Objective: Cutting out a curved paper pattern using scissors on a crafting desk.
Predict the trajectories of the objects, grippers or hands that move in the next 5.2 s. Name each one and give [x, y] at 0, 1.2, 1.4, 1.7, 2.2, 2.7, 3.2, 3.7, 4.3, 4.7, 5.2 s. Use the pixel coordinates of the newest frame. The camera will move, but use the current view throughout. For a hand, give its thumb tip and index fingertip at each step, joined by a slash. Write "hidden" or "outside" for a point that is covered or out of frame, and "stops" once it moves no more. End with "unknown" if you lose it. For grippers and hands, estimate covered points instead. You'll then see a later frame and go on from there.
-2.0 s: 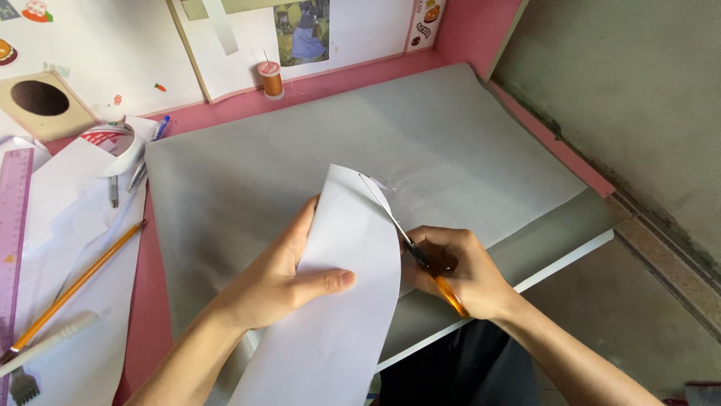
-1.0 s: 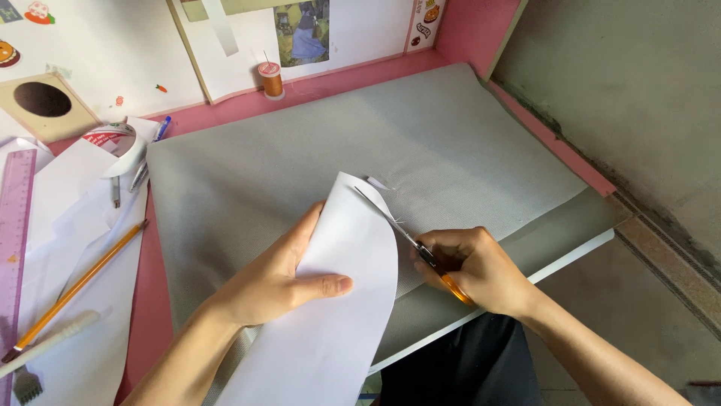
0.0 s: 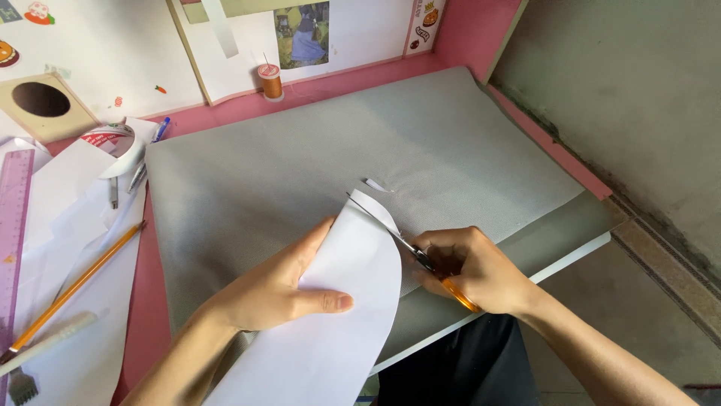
white curved paper pattern: [327, 314] [294, 315] [296, 313] [315, 282] [326, 292] [324, 295] [320, 295] [318, 300] [310, 302] [305, 308] [298, 320]
orange-handled scissors: [417, 255] [407, 240] [416, 228] [413, 220] [402, 223] [409, 222] [389, 248] [393, 250] [393, 249] [403, 255] [412, 263]
left hand: [353, 302]/[367, 229] [327, 297]/[341, 214] [323, 294]/[319, 211] [336, 249]/[323, 174] [313, 214]/[314, 193] [325, 227]/[323, 215] [328, 231]/[319, 182] [334, 243]/[324, 206] [334, 244]/[324, 209] [337, 252]/[331, 211] [338, 265]/[339, 219]
right hand: [414, 276]/[410, 274] [405, 255]/[434, 265] [412, 254]/[402, 247] [398, 247]/[389, 240] [369, 267]/[382, 242] [386, 248]/[385, 234] [373, 280]/[371, 268] [385, 280]/[375, 266] [379, 276]/[382, 272] [390, 277]/[400, 282] [402, 282]/[413, 290]

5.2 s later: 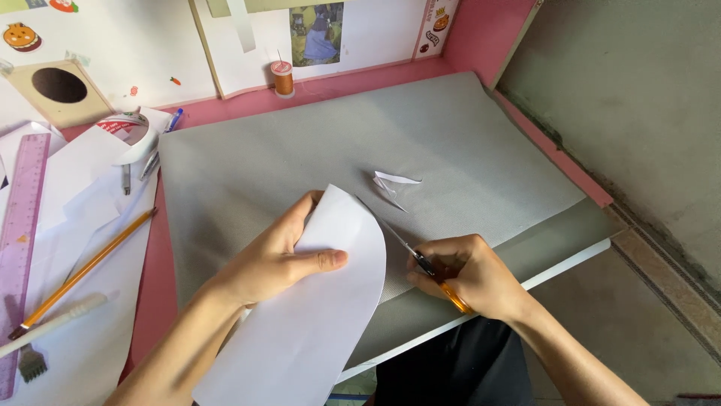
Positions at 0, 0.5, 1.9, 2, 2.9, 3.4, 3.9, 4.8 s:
white curved paper pattern: [306, 307] [305, 311] [306, 316] [306, 317] [314, 323] [318, 328] [312, 329] [339, 284]
orange-handled scissors: [418, 258] [417, 264] [409, 263] [409, 264] [417, 260] [419, 263] [407, 262] [420, 216]
left hand: [348, 256]/[349, 212] [341, 250]/[353, 227] [350, 258]/[360, 242] [349, 258]/[362, 242] [345, 236]/[327, 270] [354, 243]/[326, 276] [357, 243]/[331, 278] [321, 202]/[321, 222]
right hand: [407, 277]/[417, 285] [405, 293]/[399, 280] [390, 285]/[389, 277] [391, 285]/[389, 278] [405, 282]/[406, 275] [407, 290]/[408, 279] [386, 288]/[388, 279] [413, 242]/[426, 203]

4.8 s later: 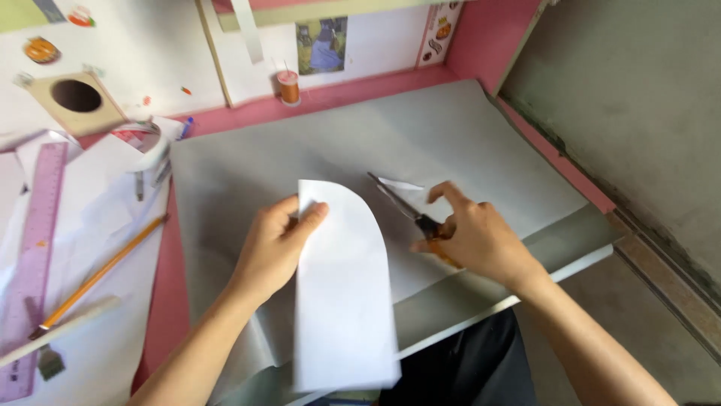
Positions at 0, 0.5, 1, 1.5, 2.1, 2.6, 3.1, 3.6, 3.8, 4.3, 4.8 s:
white curved paper pattern: [344, 288] [333, 236] [344, 233] [341, 225] [319, 184] [335, 169] [331, 182] [318, 201] [292, 208] [321, 272] [333, 292]
orange-handled scissors: [422, 222] [414, 185] [418, 180] [418, 180] [418, 180] [418, 180] [418, 180] [418, 180] [418, 180] [427, 186] [451, 209]
left hand: [326, 208]/[326, 228] [281, 173]/[292, 189] [277, 174]/[300, 190] [249, 169]/[274, 175] [272, 205]/[234, 147] [264, 201]/[273, 176] [256, 206]/[274, 169] [301, 193]/[297, 154] [287, 198]/[271, 140] [338, 229]/[345, 194] [356, 253]/[367, 212]
right hand: [415, 247]/[428, 209] [442, 196]/[445, 205] [361, 207]/[348, 211] [376, 211]/[341, 222] [350, 184]/[350, 164] [406, 184]/[409, 196] [398, 190]/[414, 205] [338, 197]/[315, 197] [345, 159]/[330, 179] [449, 203]/[435, 184] [460, 241]/[438, 206]

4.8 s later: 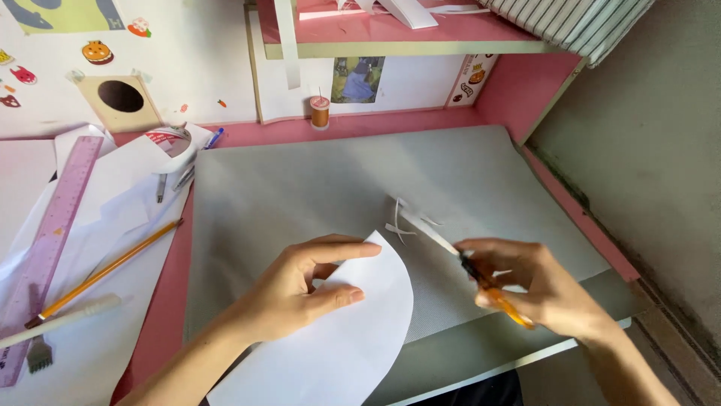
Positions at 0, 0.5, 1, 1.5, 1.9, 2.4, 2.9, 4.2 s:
white curved paper pattern: [332, 333] [342, 339] [337, 344] [334, 348] [334, 349] [334, 348] [331, 337] [238, 272]
orange-handled scissors: [466, 263] [434, 295] [431, 297] [430, 296] [431, 296] [434, 293] [453, 257] [468, 219]
bunch of white paper trimmings: [403, 221] [403, 221] [403, 221] [403, 221] [403, 221] [403, 221] [403, 221] [378, 252]
left hand: [363, 294]/[379, 252] [367, 301]/[384, 253] [367, 302]/[387, 257] [366, 304]/[386, 259] [366, 306]/[385, 259] [365, 305]/[385, 259] [359, 290]/[377, 248] [261, 211]/[275, 199]
right hand: [472, 296]/[452, 254] [438, 324]/[409, 278] [436, 335]/[418, 279] [435, 334]/[417, 283] [438, 333]/[419, 284] [450, 323]/[421, 279] [456, 286]/[437, 247] [381, 311]/[368, 265]

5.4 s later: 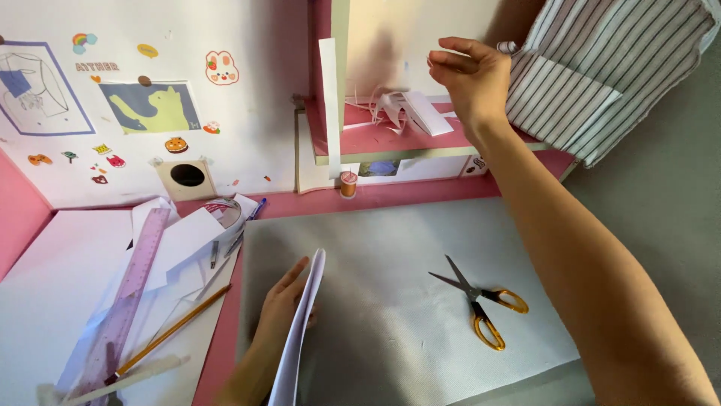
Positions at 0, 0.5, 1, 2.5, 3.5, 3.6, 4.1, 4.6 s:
white curved paper pattern: [299, 333] [292, 337] [294, 341] [299, 335] [305, 337] [306, 337] [310, 337] [361, 334]
left hand: [307, 284]/[308, 257] [312, 278]/[313, 257] [310, 282]/[310, 262] [311, 286]/[309, 269] [313, 281]/[310, 266] [311, 281]/[309, 266] [312, 276]/[315, 258] [330, 286]/[315, 243]
right hand: [429, 69]/[439, 43] [445, 116]/[451, 114] [382, 255]/[381, 253] [429, 336]/[426, 336] [396, 339]/[399, 340] [396, 333]/[402, 337] [400, 92]/[404, 113] [419, 291]/[415, 264]

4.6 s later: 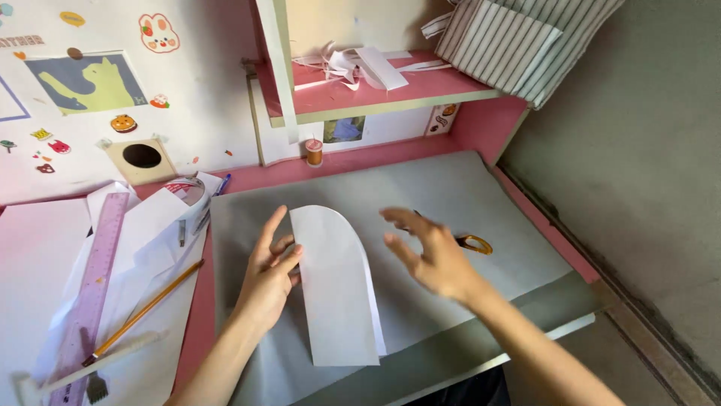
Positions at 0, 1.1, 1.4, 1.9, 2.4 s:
white curved paper pattern: [338, 288] [358, 327] [366, 328] [433, 238] [524, 234]
left hand: [302, 246]/[284, 208] [309, 283]/[314, 274] [294, 264]/[308, 228] [316, 234]/[312, 211] [402, 310]/[415, 285]
right hand: [386, 238]/[382, 215] [382, 331]/[403, 272] [393, 318]/[393, 307] [457, 249]/[458, 226] [460, 260]/[472, 238]

